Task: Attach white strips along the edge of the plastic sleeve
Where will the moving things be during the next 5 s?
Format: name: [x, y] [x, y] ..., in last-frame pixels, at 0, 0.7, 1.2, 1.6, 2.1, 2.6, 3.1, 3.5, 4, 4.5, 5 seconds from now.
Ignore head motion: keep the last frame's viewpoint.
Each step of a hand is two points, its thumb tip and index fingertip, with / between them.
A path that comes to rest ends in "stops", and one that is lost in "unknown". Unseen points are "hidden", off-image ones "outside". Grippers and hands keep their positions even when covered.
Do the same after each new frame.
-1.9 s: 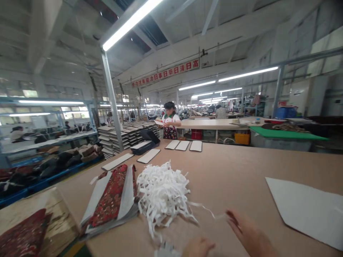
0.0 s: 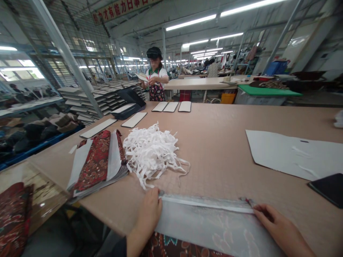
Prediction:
white strip: [206, 204] [203, 203] [200, 201] [198, 199] [198, 199] [196, 199] [208, 205] [205, 200] [201, 200] stops
gray plastic sleeve with red patterned fabric: [206, 226] [205, 223] [207, 223] [196, 215] [199, 213] [196, 215] [210, 225] [214, 221] [212, 214] stops
left hand: [157, 200]/[160, 195] [165, 208]/[179, 200] [182, 206]/[195, 199] [219, 213]/[225, 208] [220, 216]/[226, 212] [221, 216]/[227, 208] [160, 208]/[169, 201] [198, 202]/[204, 202] [256, 210]/[253, 201] [252, 211]/[257, 208] [253, 212]/[258, 207]
right hand: [256, 211]/[254, 212] [257, 211]/[255, 213] [259, 211]/[256, 211] [261, 211]/[256, 209] [267, 212]/[258, 206] [247, 216]/[236, 211] [271, 226]/[256, 218] [271, 217]/[270, 221] [267, 211]/[265, 202] [264, 208]/[261, 208] [260, 204]/[259, 203]

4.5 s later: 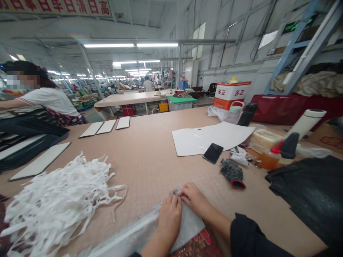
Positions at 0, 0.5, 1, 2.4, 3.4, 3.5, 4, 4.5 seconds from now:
white strip: [138, 227] [139, 227] [136, 228] [135, 235] hidden hidden hidden hidden
gray plastic sleeve with red patterned fabric: [146, 237] [146, 238] [144, 238] outside stops
left hand: [177, 206]/[181, 200] [177, 206]/[181, 199] [176, 205]/[179, 201] [128, 237]/[132, 238] [125, 241]/[129, 240] [128, 238]/[130, 238] [129, 238]/[132, 237] [128, 247]/[132, 241]
right hand: [184, 197]/[182, 198] [183, 194]/[182, 194] [184, 191]/[181, 192] [150, 224]/[150, 226] [156, 223]/[157, 226] [147, 229]/[148, 229] [157, 215]/[154, 219] [154, 231]/[152, 230]

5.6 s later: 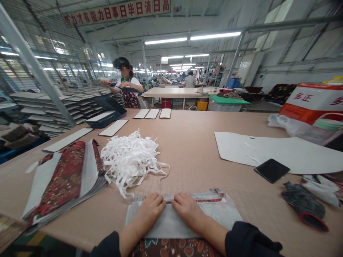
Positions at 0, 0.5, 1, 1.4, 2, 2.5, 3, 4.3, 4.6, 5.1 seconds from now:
gray plastic sleeve with red patterned fabric: [174, 222] [177, 220] [192, 214] [193, 215] [185, 215] [181, 225] [176, 225] [172, 224] [187, 217] [180, 222]
left hand: [164, 207]/[167, 205] [153, 203]/[156, 206] [151, 208]/[153, 208] [144, 209]/[146, 211] [139, 211]/[145, 207] [137, 211]/[139, 202] [138, 207]/[135, 197] [138, 211]/[144, 206] [138, 210]/[145, 206] [162, 211]/[167, 205]
right hand: [174, 207]/[174, 206] [187, 208]/[186, 209] [165, 212]/[162, 209] [162, 207]/[161, 210] [148, 212]/[147, 212] [160, 204]/[157, 204] [149, 201]/[143, 202] [146, 195]/[142, 197] [158, 206]/[157, 209] [195, 214]/[192, 214]

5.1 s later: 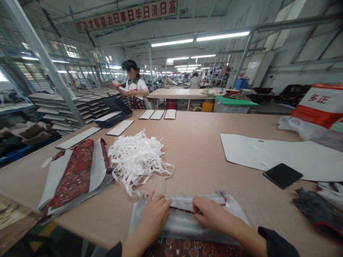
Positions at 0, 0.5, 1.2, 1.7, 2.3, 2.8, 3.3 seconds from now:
gray plastic sleeve with red patterned fabric: [185, 222] [180, 230] [172, 243] [172, 243] [172, 243] hidden hidden
gray plastic sleeve with red patterned fabric: hidden [187, 218] [189, 216] [179, 215] stops
white strip: hidden hidden hidden hidden [229, 178] [204, 165] hidden
right hand: [200, 215]/[197, 215] [201, 206]/[196, 207] [233, 208]/[225, 206] [166, 184]/[165, 186] [237, 163]/[241, 164] [220, 139]/[221, 140] unknown

